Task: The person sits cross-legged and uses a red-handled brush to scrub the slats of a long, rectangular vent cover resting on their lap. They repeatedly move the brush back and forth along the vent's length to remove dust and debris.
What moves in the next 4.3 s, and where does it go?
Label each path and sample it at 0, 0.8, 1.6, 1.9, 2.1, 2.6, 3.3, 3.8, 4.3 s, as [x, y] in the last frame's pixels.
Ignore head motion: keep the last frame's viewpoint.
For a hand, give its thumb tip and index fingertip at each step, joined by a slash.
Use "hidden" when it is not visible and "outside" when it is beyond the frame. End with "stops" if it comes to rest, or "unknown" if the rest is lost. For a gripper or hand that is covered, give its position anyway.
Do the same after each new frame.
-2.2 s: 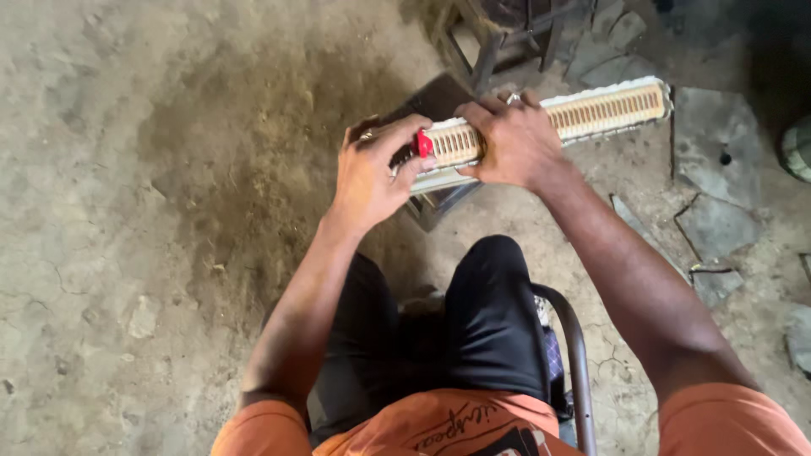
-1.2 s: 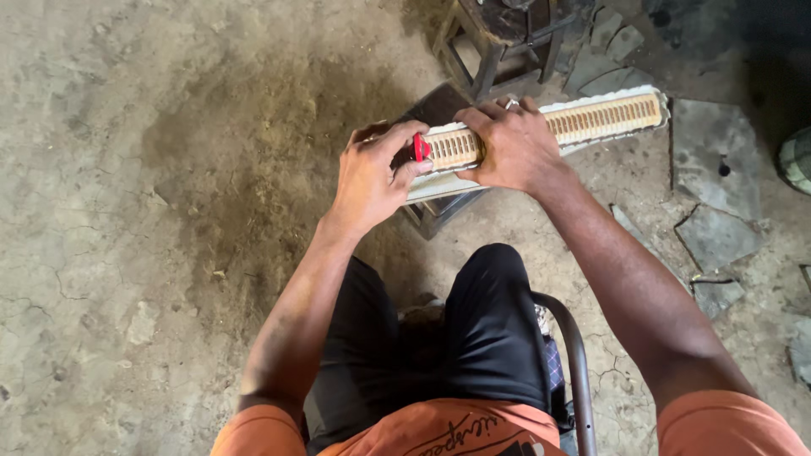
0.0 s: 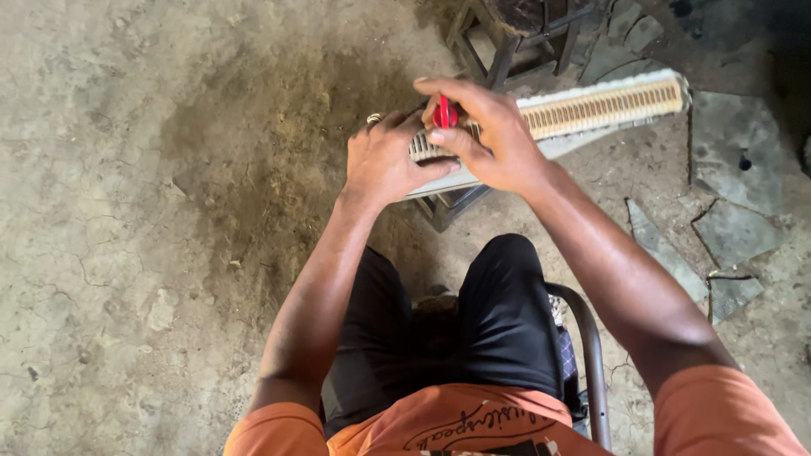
red-handled thin cleaning brush: [445, 114] [456, 105] [467, 111] [493, 97] [458, 121] [444, 139] [486, 87] [526, 39] [528, 40]
right hand: [430, 136]/[422, 84] [439, 123]/[440, 82] [450, 122]/[452, 78] [470, 118]/[485, 61] [446, 129]/[445, 90] [431, 150]/[429, 110] unknown

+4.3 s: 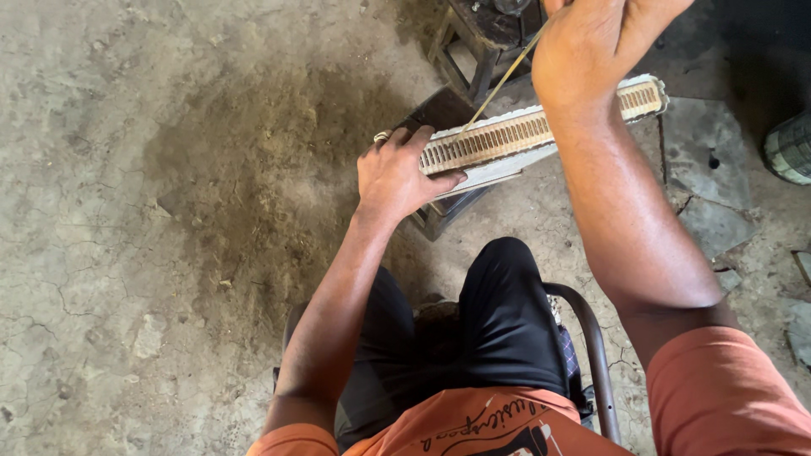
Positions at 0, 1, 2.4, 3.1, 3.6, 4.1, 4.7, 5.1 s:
red-handled thin cleaning brush: [528, 48] [510, 57] [449, 145] [532, 64] [456, 133] [465, 89] [487, 105] [448, 147]
left hand: [459, 181]/[430, 132] [458, 180]/[430, 129] [457, 182]/[426, 137] [452, 176]/[420, 127] [453, 176]/[415, 131] [451, 178]/[412, 132] [453, 182]/[418, 136] [448, 181]/[421, 137]
right hand: outside outside [439, 139]/[439, 123] [520, 80]/[522, 35] [440, 149]/[435, 113] [444, 98]/[447, 52] [468, 115]/[474, 72] [433, 158]/[439, 126]

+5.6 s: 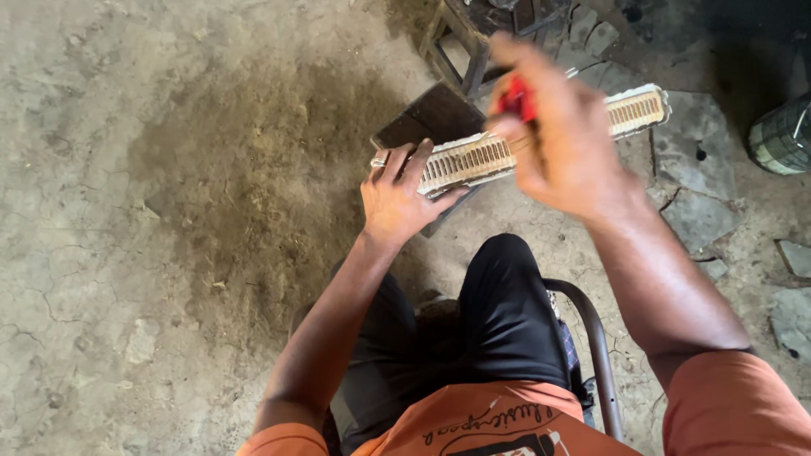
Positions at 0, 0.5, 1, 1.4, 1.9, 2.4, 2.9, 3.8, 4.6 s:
red-handled thin cleaning brush: [516, 101] [461, 155] [505, 109] [481, 138] [474, 142] [478, 143] [497, 112] [493, 118] [483, 138]
right hand: [486, 114]/[498, 58] [445, 165]/[448, 128] [485, 124]/[495, 73] [461, 149]/[469, 109] [454, 146]/[457, 107] [460, 151]/[468, 117] [475, 120]/[482, 72] [476, 129]/[484, 73] [464, 148]/[472, 104]

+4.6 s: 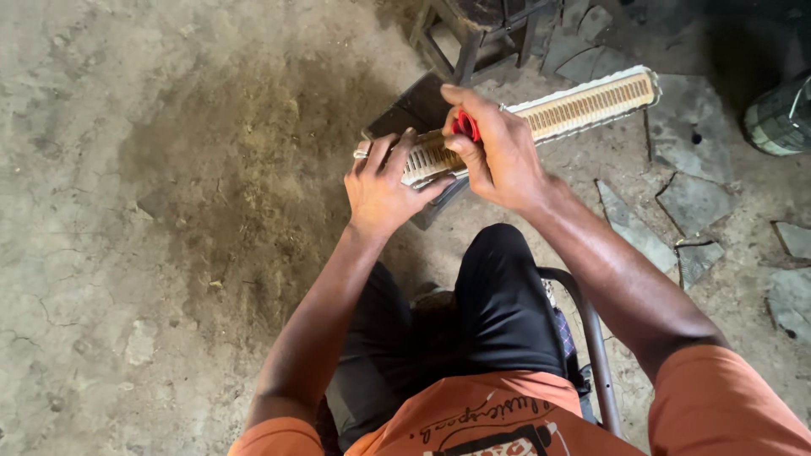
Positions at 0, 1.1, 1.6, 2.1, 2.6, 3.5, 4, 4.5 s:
red-handled thin cleaning brush: [466, 125] [453, 121] [588, 54] [626, 20] [621, 36] [623, 35] [624, 34] [614, 44]
right hand: [447, 136]/[454, 89] [435, 131]/[442, 86] [576, 32]/outside outside outside outside outside [629, 10]/outside

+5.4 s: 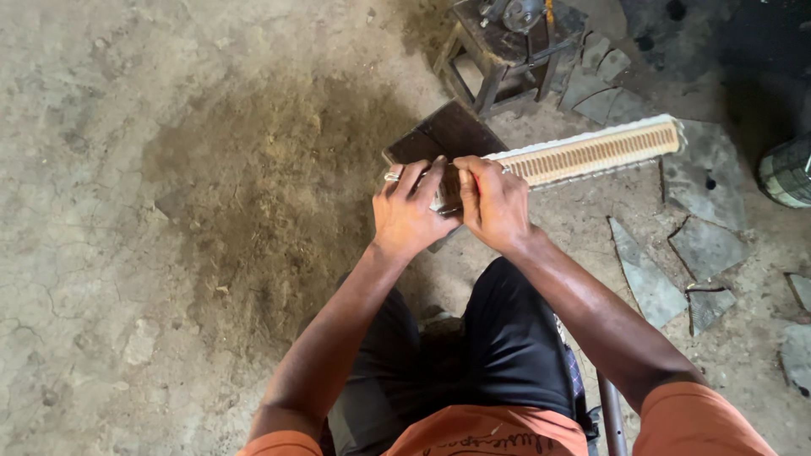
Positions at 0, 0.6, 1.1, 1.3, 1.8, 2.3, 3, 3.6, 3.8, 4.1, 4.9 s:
red-handled thin cleaning brush: [478, 186] [538, 134] [464, 178] [472, 182] [510, 149] [498, 173] [475, 183] [502, 171] [504, 171] [474, 188] [491, 178]
left hand: [457, 199]/[445, 160] [469, 200]/[438, 155] [452, 194]/[436, 157] [457, 203]/[442, 161] [469, 206]/[437, 162] [468, 213]/[443, 167] [461, 207]/[445, 163] [475, 211]/[443, 164] [475, 211]/[442, 166] [465, 206]/[448, 168] [469, 207]/[442, 164]
right hand: [463, 174]/[463, 162] [524, 110]/[530, 96] [449, 167]/[450, 155] [458, 168]/[458, 159] [496, 132]/[492, 135] [484, 153]/[483, 151] [459, 169]/[460, 158] [482, 144]/[482, 132] [486, 154]/[487, 141] [460, 174]/[462, 162] [470, 156]/[469, 146]

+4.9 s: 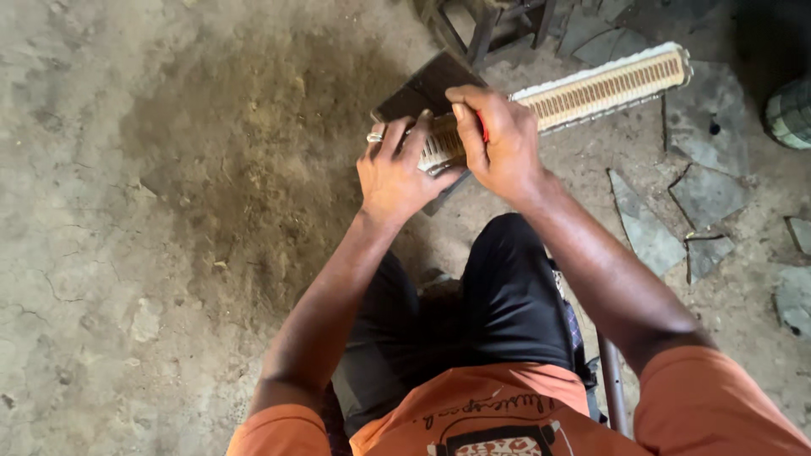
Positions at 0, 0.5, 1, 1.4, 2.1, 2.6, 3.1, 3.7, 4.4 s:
long slatted metal vent cover: [532, 111] [487, 114] [469, 146] [469, 135] [480, 136] [497, 133] [500, 138] [491, 137] [494, 134]
red-handled thin cleaning brush: [482, 125] [406, 122] [373, 154] [357, 154] [378, 137] [395, 127] [404, 135] [369, 136] [394, 139]
left hand: [460, 161]/[429, 114] [412, 158]/[374, 112] [387, 184]/[360, 128] [373, 176]/[364, 135] [388, 153]/[377, 121] [412, 145]/[395, 99] [422, 147]/[405, 102] [391, 151]/[369, 110] [407, 151]/[397, 115]
right hand: [459, 102]/[457, 90] [450, 166]/[461, 82] [452, 178]/[476, 119] [442, 173]/[462, 118] [451, 169]/[473, 114] [477, 162]/[495, 111] [480, 167]/[494, 114] [469, 168]/[478, 113] [476, 166]/[484, 113]

